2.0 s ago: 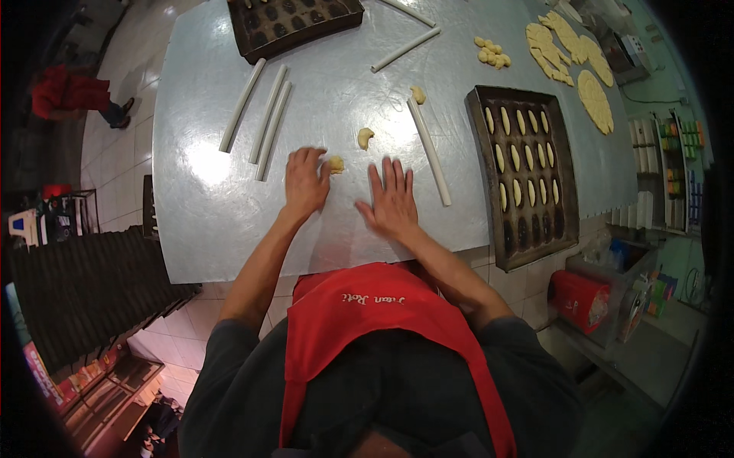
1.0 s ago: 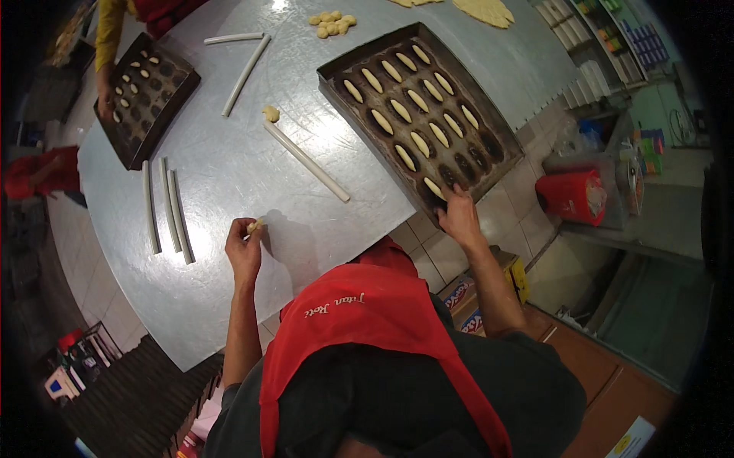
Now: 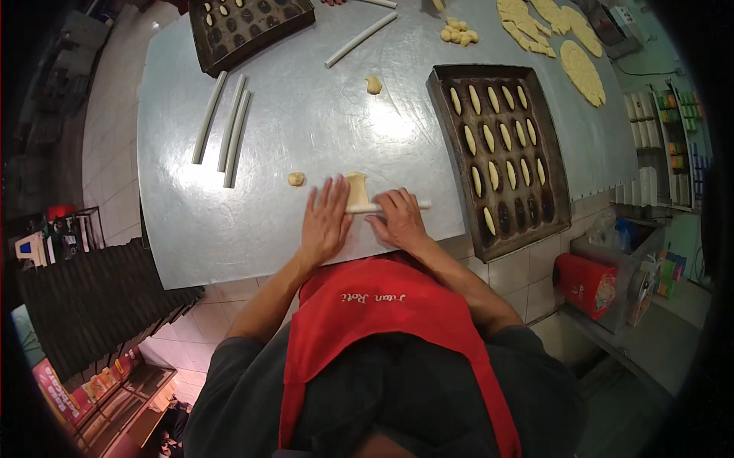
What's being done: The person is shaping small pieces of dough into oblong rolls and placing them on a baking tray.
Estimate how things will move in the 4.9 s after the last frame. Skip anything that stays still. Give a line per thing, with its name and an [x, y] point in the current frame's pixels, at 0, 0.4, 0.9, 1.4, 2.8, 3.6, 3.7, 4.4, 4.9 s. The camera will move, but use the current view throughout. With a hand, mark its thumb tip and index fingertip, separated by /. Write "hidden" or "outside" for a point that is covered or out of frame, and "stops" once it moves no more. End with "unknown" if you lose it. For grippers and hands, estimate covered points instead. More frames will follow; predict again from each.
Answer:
white rolling pin: [373, 207] [400, 140] [400, 140] [400, 140] [364, 182] [390, 132] stops
small dough piece: [357, 190] [357, 197] [351, 200] [346, 204] [503, 214] stops
small dough piece: [296, 179] [296, 179] [284, 180] [280, 174] [351, 178] [335, 185] [338, 187] [359, 197] [494, 194]
small dough piece: [374, 85] [374, 85] [374, 85] [374, 85] [374, 85] [374, 85] [374, 85] [355, 64] [297, 174]
left hand: [346, 205]/[341, 173] [357, 216]/[352, 188] [292, 197]/[285, 174] [288, 177]/[283, 168] [340, 177]/[334, 145] [330, 195]/[329, 182] [310, 179]/[306, 168] [349, 72]/[341, 60] [301, 177]/[300, 169]
right hand: [369, 210]/[372, 190] [371, 207]/[362, 189] [324, 213]/[334, 182] [346, 211]/[351, 194] [363, 190]/[367, 170] [335, 175]/[337, 161] [329, 197]/[335, 172] [375, 197]/[376, 185] [496, 187]/[505, 179]

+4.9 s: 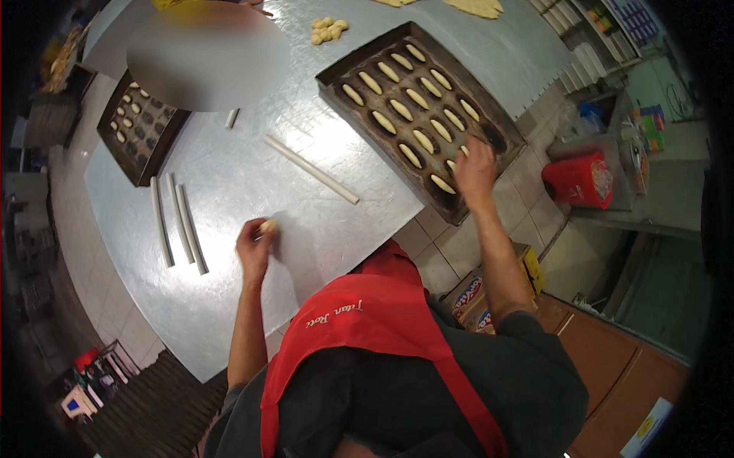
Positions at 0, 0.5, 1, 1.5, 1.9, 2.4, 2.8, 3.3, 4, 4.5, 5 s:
white rolling pin: [312, 168] [331, 217] [329, 192] [376, 138] [376, 138] [376, 138] [376, 138] [368, 101] [325, 155] [265, 265] [312, 165]
small dough piece: [466, 151] [496, 154] stops
small dough piece: [267, 227] [312, 222] [311, 219] [311, 226] [315, 226] [320, 226] [559, 104] [501, 162] stops
small dough piece: hidden hidden hidden hidden hidden hidden hidden hidden [281, 170] [231, 298] [242, 341]
left hand: [275, 225]/[271, 218] [315, 226]/[301, 198] [330, 250]/[321, 224] [328, 247]/[320, 225] [275, 258]/[265, 245] [279, 251]/[270, 238] [276, 245]/[266, 230] [332, 29]/[325, 19] [283, 162]/[274, 162] [216, 287]/[191, 263] [248, 351]/[229, 330]
right hand: [455, 150]/[460, 139] [337, 211]/[329, 197] [345, 210]/[344, 196] [326, 217]/[322, 211] [298, 240]/[290, 202] [337, 223]/[334, 213] [532, 118]/[541, 107] [394, 102]/[390, 76] [331, 151]/[330, 136] [241, 295]/[232, 281] [253, 339]/[238, 326]

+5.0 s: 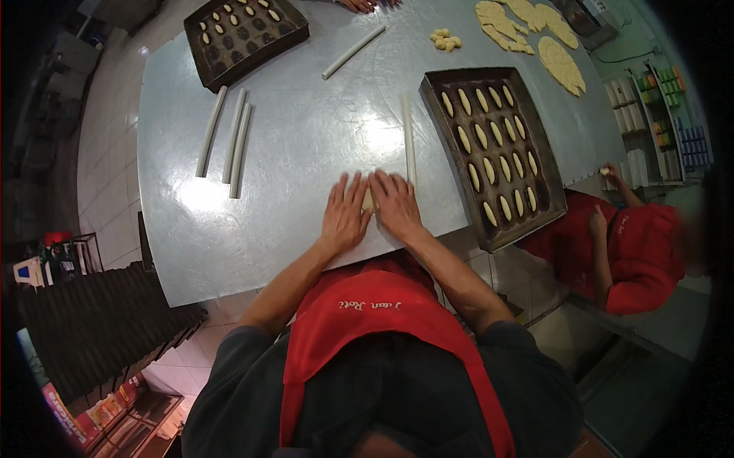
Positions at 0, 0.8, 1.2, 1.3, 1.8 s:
small dough piece: [368, 198] [270, 163] [370, 201] [470, 189] [611, 183]
left hand: [368, 211]/[364, 182] [220, 236]/[214, 217] [278, 235]/[272, 216] [318, 236]/[312, 216] [465, 223]/[460, 207]
right hand: [380, 200]/[376, 181] [255, 196]/[260, 168] [386, 207]/[389, 200] [478, 193]/[482, 187] [613, 193]/[622, 187]

